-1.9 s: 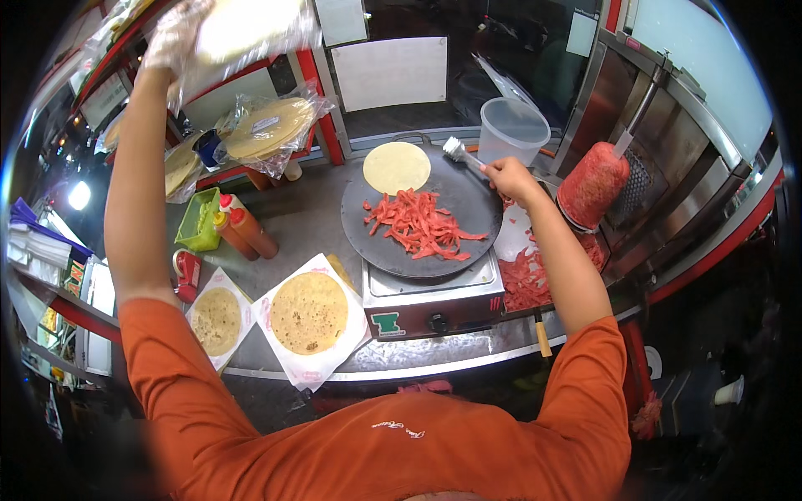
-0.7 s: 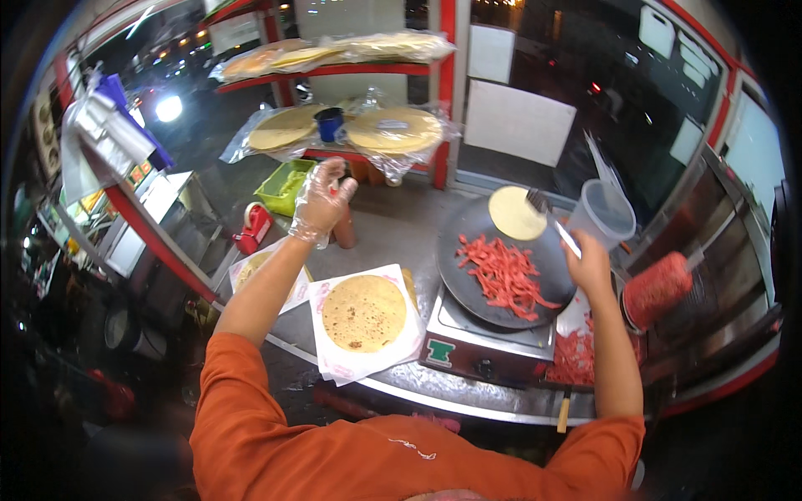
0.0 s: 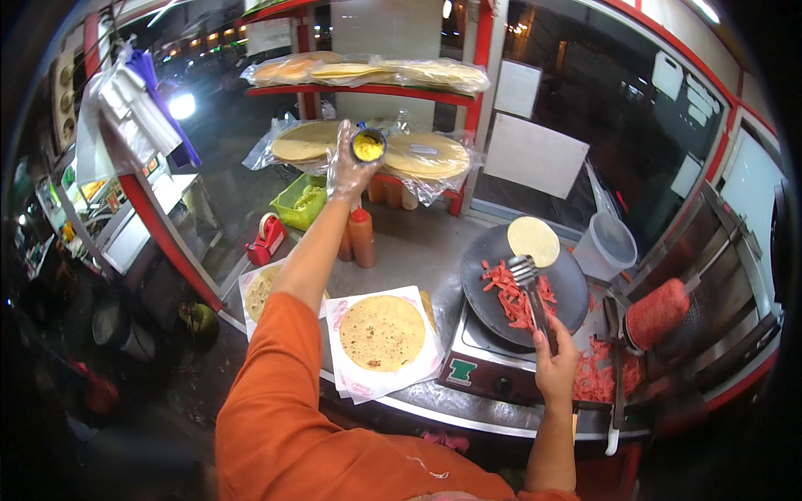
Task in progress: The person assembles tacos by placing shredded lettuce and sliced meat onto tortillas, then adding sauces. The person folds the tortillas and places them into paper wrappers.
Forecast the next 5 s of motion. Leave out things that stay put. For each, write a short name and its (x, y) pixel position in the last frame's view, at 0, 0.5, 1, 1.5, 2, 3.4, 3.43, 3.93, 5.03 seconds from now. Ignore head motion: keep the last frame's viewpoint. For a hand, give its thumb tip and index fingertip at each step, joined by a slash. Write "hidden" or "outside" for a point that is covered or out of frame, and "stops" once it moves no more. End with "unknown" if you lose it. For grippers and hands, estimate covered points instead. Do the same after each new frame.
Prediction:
metal tongs: (533, 296) (481, 276) (553, 304) (534, 310) (550, 318) (523, 267) (496, 264) (228, 266) (207, 425)
blue mug: (367, 145) (453, 241) (447, 219) (362, 136) (351, 138) (359, 146) stops
pile of red meat strips: (516, 294) (516, 294) (516, 294) (520, 295) (517, 290) (475, 303) stops
left hand: (386, 164)/(344, 123) (450, 256)/(455, 214) (458, 242)/(433, 187) (379, 140)/(339, 120) (362, 150)/(328, 127) (296, 433)/(292, 429) (295, 439)/(291, 436) (291, 492)/(294, 493) (295, 473)/(299, 477)
right hand: (535, 333)/(546, 315) (490, 302)/(497, 285) (552, 335)/(553, 323) (543, 334)/(554, 325) (554, 340)/(563, 330) (527, 291)/(518, 282) (500, 291)/(492, 280) (241, 283)/(225, 279) (200, 408)/(192, 419)

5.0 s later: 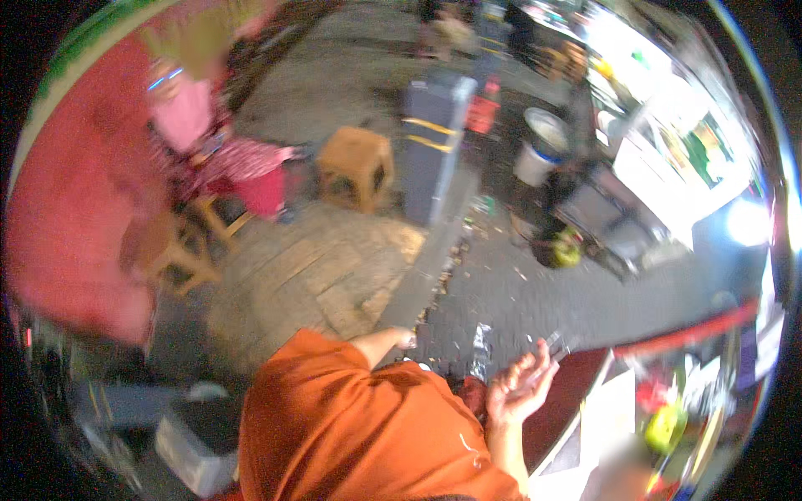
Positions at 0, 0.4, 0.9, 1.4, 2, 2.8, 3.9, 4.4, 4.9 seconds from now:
metal tongs: (536, 363) (611, 411) hidden hidden (659, 475) outside outside outside outside
handful of shredded lettuce: hidden hidden hidden hidden hidden hidden hidden (673, 402) outside
left hand: (415, 346)/(408, 346) (403, 332)/(395, 332) (463, 331)/(461, 331) (398, 354)/(394, 350) (427, 349)/(423, 347) (567, 338)/(571, 339) (654, 431)/(659, 429) (672, 419)/(674, 415) outside
right hand: (557, 363)/(544, 342) (592, 439)/(589, 422) unknown

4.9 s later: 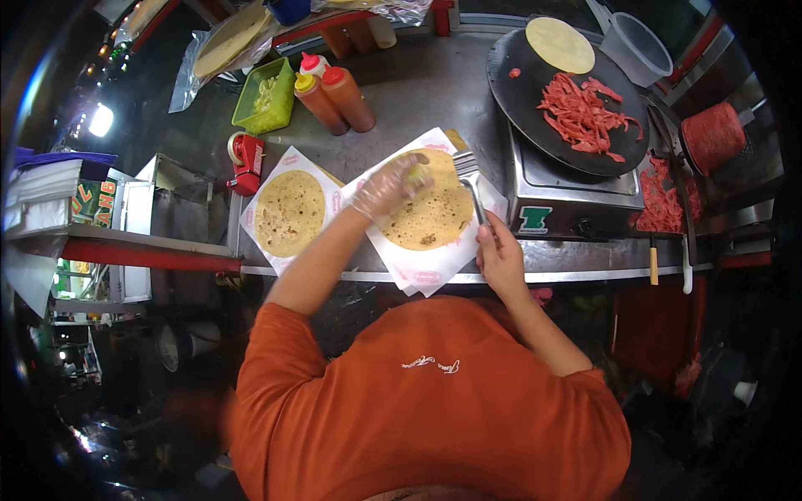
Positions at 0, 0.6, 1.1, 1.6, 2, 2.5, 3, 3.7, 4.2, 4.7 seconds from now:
metal tongs: (475, 194) (465, 206) (476, 230) (481, 228) (474, 228) (477, 253) (418, 184) (316, 224) (317, 213) (331, 207)
handful of shredded lettuce: (417, 175) (413, 194) (422, 200) stops
handful of shredded lettuce: hidden hidden hidden hidden hidden (270, 85) (294, 186) (300, 210) (284, 217) (284, 217)
left hand: (426, 184)/(420, 154) (389, 195)/(389, 180) (398, 179)/(394, 172) (357, 205)/(355, 190) (288, 104)/(288, 83) (281, 75)/(280, 67) (301, 185)/(298, 170) (283, 217)/(277, 205) (263, 226)/(257, 218) (267, 216)/(263, 208)
right hand: (477, 232)/(480, 214) (477, 244)/(485, 218) (487, 259)/(499, 234) (492, 257)/(503, 231) (472, 266)/(485, 237) (470, 288)/(487, 262) (427, 219)/(426, 194) (343, 236)/(335, 216) (340, 232)/(332, 206) (352, 220)/(347, 202)

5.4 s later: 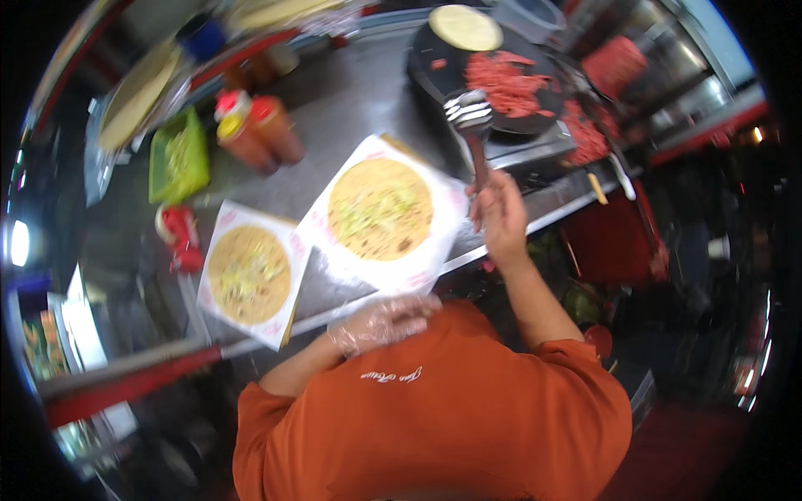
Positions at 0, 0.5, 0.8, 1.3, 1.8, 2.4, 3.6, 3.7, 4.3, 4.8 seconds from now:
metal tongs: (475, 144) (558, 86) (520, 56) (528, 61) (442, 138) (494, 148) (506, 70) (510, 68) (540, 58) (419, 184)
portion of dark red cooked meat: hidden hidden (507, 54) (519, 48) (409, 138) (394, 236) (386, 233) stops
portion of dark red cooked meat: hidden hidden hidden hidden hidden hidden (489, 53) (490, 55) (527, 48) (399, 193)
left hand: (416, 318)/(424, 302) (504, 247)/(497, 236) (519, 216)/(500, 205) (352, 267)/(348, 255) (374, 242)/(318, 214) (385, 243)/(379, 234) (386, 221)/(373, 217) (380, 231)/(368, 228) (317, 290)/(304, 287) (387, 247)/(337, 213)
right hand: (485, 193)/(480, 170) (559, 97)/(557, 95) (522, 70)/(515, 68) (530, 72)/(527, 69) (487, 146)/(467, 136) (520, 186)/(520, 154) (512, 80)/(507, 68) (513, 82)/(507, 67) (545, 72)/(540, 65) (475, 181)/(443, 177)

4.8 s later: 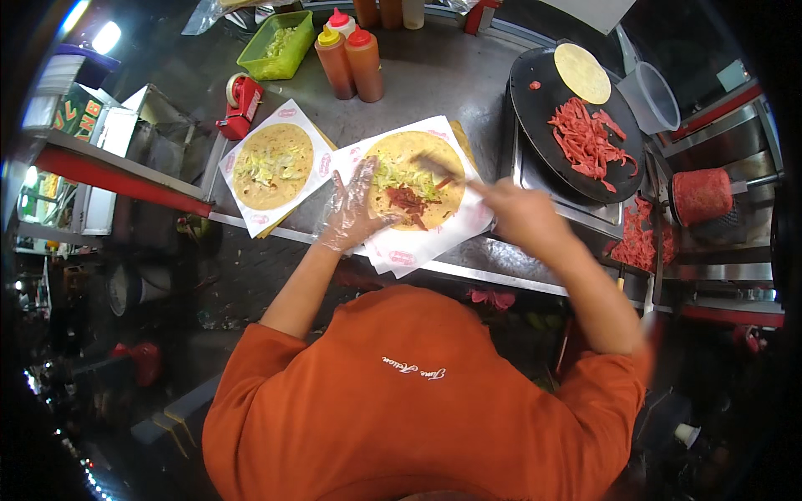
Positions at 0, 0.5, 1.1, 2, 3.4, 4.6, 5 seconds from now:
metal tongs: (456, 177) (472, 218) (657, 198) (620, 141) (458, 217) (615, 165) (607, 144)
portion of dark red cooked meat: (405, 202) (408, 205) (410, 203) (382, 196) (403, 202) stops
portion of dark red cooked meat: (436, 175) (433, 201) stops
left hand: (399, 218)/(375, 162) (391, 202)/(390, 189) (399, 205)/(391, 192) (340, 211)/(326, 200) (374, 196)/(376, 183) (322, 213)/(307, 199) (336, 208)/(324, 190)
right hand: (508, 206)/(481, 183) (494, 250)/(494, 219) (648, 213)/(658, 200) (622, 145)/(614, 156) (461, 252)/(475, 226) (614, 180)/(617, 176) (617, 187)/(617, 166)

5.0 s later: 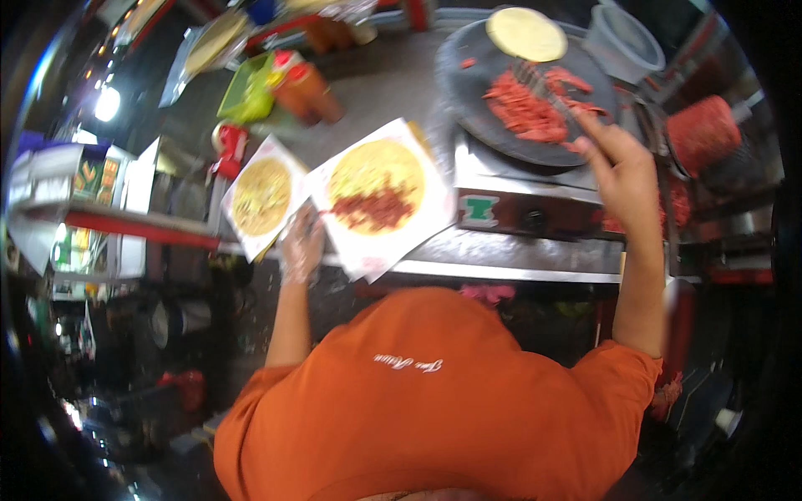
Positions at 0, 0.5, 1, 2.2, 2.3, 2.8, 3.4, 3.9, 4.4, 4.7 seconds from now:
metal tongs: (554, 100) (526, 140) (616, 88) (562, 97) (545, 75) (577, 102) (596, 104) (554, 113) (586, 108) (598, 102)
pile of red meat strips: (531, 106) (531, 106) (531, 106) (531, 106) (521, 97) (520, 91) (540, 95) (524, 98) (522, 94) (533, 103)
left hand: (320, 225)/(308, 211) (343, 210)/(342, 203) (328, 213)/(322, 203) (371, 247)/(368, 237) (383, 241)/(380, 229) (380, 263)/(381, 254) (376, 263)/(380, 258) (379, 256)/(383, 248) (378, 262)/(383, 255) (372, 262)/(375, 256)
right hand: (579, 146)/(574, 122) (548, 181)/(547, 175) (633, 102)/(631, 110) (592, 99)/(599, 118) (577, 88)/(586, 99) (596, 137)/(606, 119) (584, 119)/(591, 125) (576, 134)/(591, 129) (579, 113)/(585, 124) (609, 119)/(613, 130)

